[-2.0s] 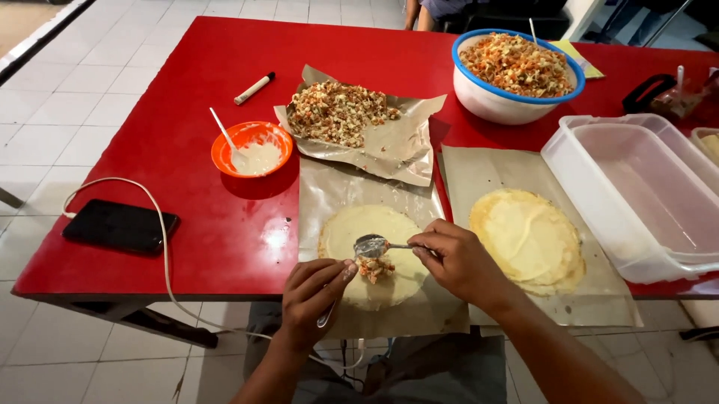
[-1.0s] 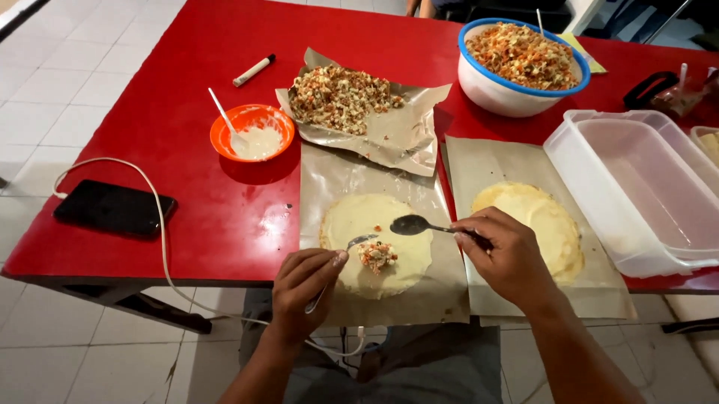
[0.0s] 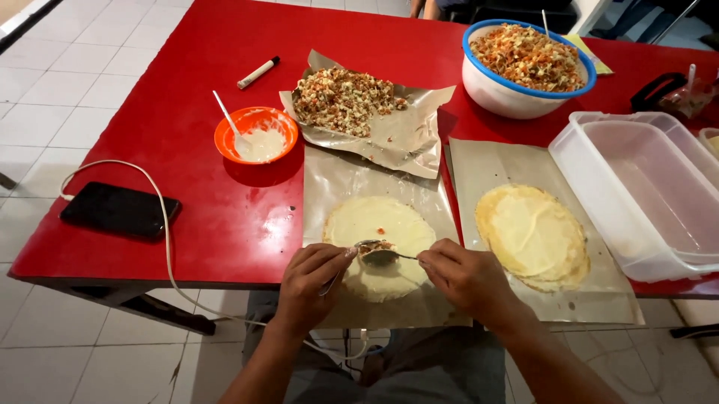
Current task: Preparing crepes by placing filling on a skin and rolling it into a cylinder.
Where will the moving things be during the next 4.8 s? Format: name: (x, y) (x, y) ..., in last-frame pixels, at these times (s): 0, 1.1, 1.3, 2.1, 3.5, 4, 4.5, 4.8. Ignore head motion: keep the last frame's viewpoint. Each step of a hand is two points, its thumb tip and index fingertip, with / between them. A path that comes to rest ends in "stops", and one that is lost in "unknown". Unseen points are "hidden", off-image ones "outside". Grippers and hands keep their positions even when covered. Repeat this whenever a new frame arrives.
metal spoon: (348, 259) (329, 260) (338, 261) (328, 263) (368, 143) (381, 136) (373, 140) (373, 140)
metal spoon: (402, 257) (410, 244) (417, 242) (415, 251) (396, 148) (402, 147) stops
left hand: (346, 262)/(355, 251) (328, 264)/(336, 254) (339, 267)/(346, 257) (329, 267)/(337, 258) (369, 151)/(383, 140) (401, 168)/(413, 164) (431, 243)/(449, 249) (430, 239)/(433, 248)
right hand: (425, 264)/(423, 256) (432, 250)/(426, 242) (443, 253)/(437, 240) (439, 261)/(434, 251) unknown

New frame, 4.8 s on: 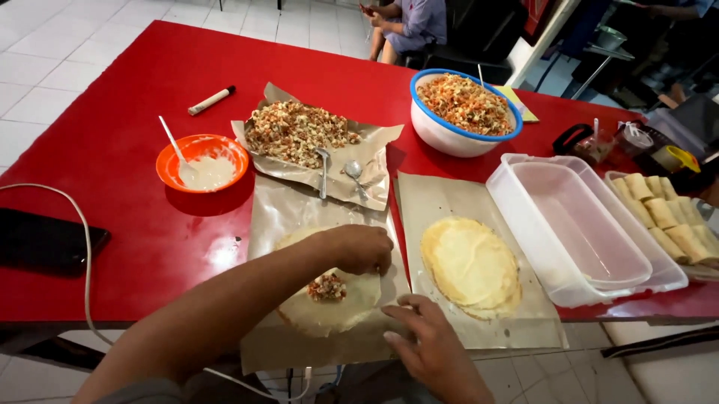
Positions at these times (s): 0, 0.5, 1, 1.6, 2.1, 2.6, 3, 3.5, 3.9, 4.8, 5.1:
crepe with filling: (328, 286) (320, 290) (308, 288) (311, 274) (312, 267) (317, 266) (328, 276) (333, 288) (334, 287) (324, 277) (325, 276)
left hand: (376, 268)/(379, 277) (366, 261)/(370, 266) (335, 253)/(341, 256) (299, 235)/(313, 239) (261, 273)/(283, 276) (269, 273)/(286, 276) (309, 257)/(317, 260) (337, 265)/(345, 270) (328, 259)/(359, 268) (276, 187)/(282, 173) (279, 190)/(286, 175)
right hand: (386, 336)/(384, 310) (356, 324)/(351, 307) (327, 317)/(323, 300) (296, 346)/(297, 323) (307, 319)/(296, 312) (319, 311)/(298, 302) (320, 339)/(314, 308) (328, 341)/(325, 310) (331, 342)/(324, 320) (335, 259)/(336, 252) (332, 256)/(333, 254)

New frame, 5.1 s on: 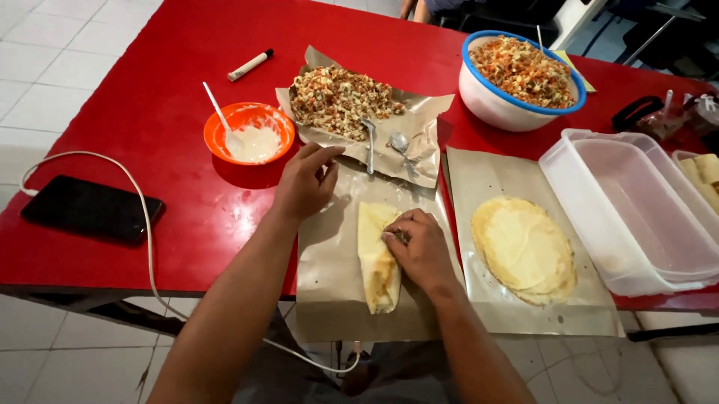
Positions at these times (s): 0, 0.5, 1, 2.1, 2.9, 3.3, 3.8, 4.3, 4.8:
left hand: (333, 166)/(341, 150) (351, 190)/(362, 181) (344, 180)/(352, 174) (339, 166)/(327, 175) (322, 164)/(330, 146) (317, 161)/(327, 144) (313, 160)/(324, 144) (313, 161)/(324, 146) (326, 172)/(334, 165)
right hand: (385, 236)/(386, 234) (397, 237)/(397, 225) (431, 217)/(413, 194) (293, 47)/(262, 66) (457, 219)/(408, 218) (443, 204)/(404, 200) (428, 206)/(388, 205) (407, 197)/(371, 195) (281, 102)/(263, 103)

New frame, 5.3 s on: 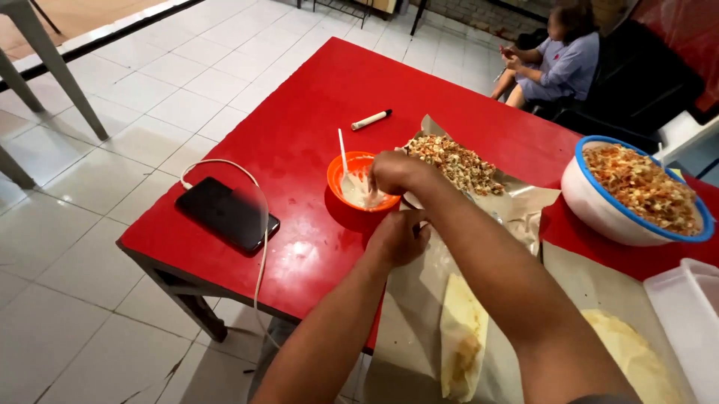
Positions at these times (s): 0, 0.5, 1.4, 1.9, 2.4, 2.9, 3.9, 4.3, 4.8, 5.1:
crepe with filling: (463, 337) (463, 337) (463, 337) (463, 337) (466, 335) (474, 321) (471, 318) (470, 312) (479, 308) (477, 308)
left hand: (427, 227)/(433, 222) (414, 213)/(424, 199) (419, 216)/(428, 204) (464, 282)/(482, 268) (450, 380)/(447, 386) (481, 344)/(474, 340) (471, 353)/(477, 324) (466, 336)/(468, 323) (478, 332)/(487, 319) (471, 325)/(477, 314)
right hand: (384, 186)/(374, 197) (517, 237)/(478, 238) (488, 273)/(452, 262) (523, 330)/(490, 296) outside/(486, 390) (497, 358)/(501, 352) (469, 348)/(479, 321) (472, 346)/(475, 337) (483, 329)/(480, 324) (488, 322)/(484, 312)

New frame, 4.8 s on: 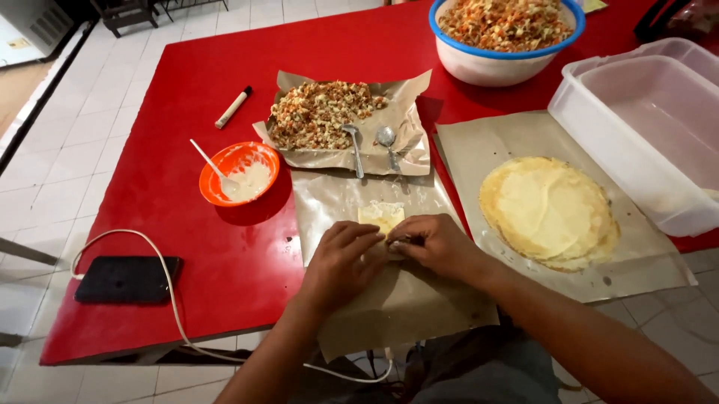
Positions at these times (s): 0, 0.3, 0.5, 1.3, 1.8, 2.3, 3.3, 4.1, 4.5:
crepe with filling: (382, 230) (386, 229) (384, 224) (369, 214) (369, 199) (379, 203) hidden (677, 166) (677, 166)
left hand: (385, 252)/(387, 237) (386, 247)/(387, 235) (381, 240)/(382, 222) (374, 219)/(375, 202) (317, 177)/(314, 159) (310, 174)/(309, 156) (330, 195)/(315, 192) (313, 183)/(323, 173) (413, 199)/(426, 194)
right hand: (390, 247)/(388, 244) (394, 238)/(389, 231) (390, 246)/(385, 230) (384, 226)/(378, 213) (377, 216)/(366, 188) (382, 201)/(370, 190) (677, 165)/(647, 163) (558, 251)/(550, 240) (547, 255)/(550, 252)

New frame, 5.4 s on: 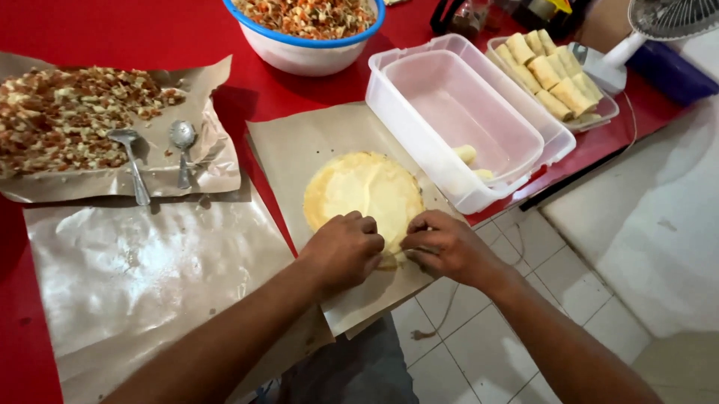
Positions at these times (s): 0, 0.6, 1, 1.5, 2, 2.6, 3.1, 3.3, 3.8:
plain round crepe skin: (364, 202) (365, 201) (363, 200) (361, 200) (366, 203) (366, 192) (373, 151) (383, 99) (258, 188)
left hand: (381, 259)/(381, 250) (376, 247)/(376, 245) (380, 253)/(381, 246) (380, 248)/(382, 243) (358, 239)/(359, 232) (335, 221)/(325, 218) (341, 124)/(344, 131) (350, 64)/(350, 84) (193, 151)/(199, 177)
right hand: (407, 254)/(403, 244) (388, 258)/(387, 248) (389, 245)/(395, 237) (392, 256)/(393, 236) (389, 211)/(379, 211) (384, 187)/(379, 183) (401, 116)/(398, 121) (431, 61)/(423, 69) (320, 124)/(316, 136)

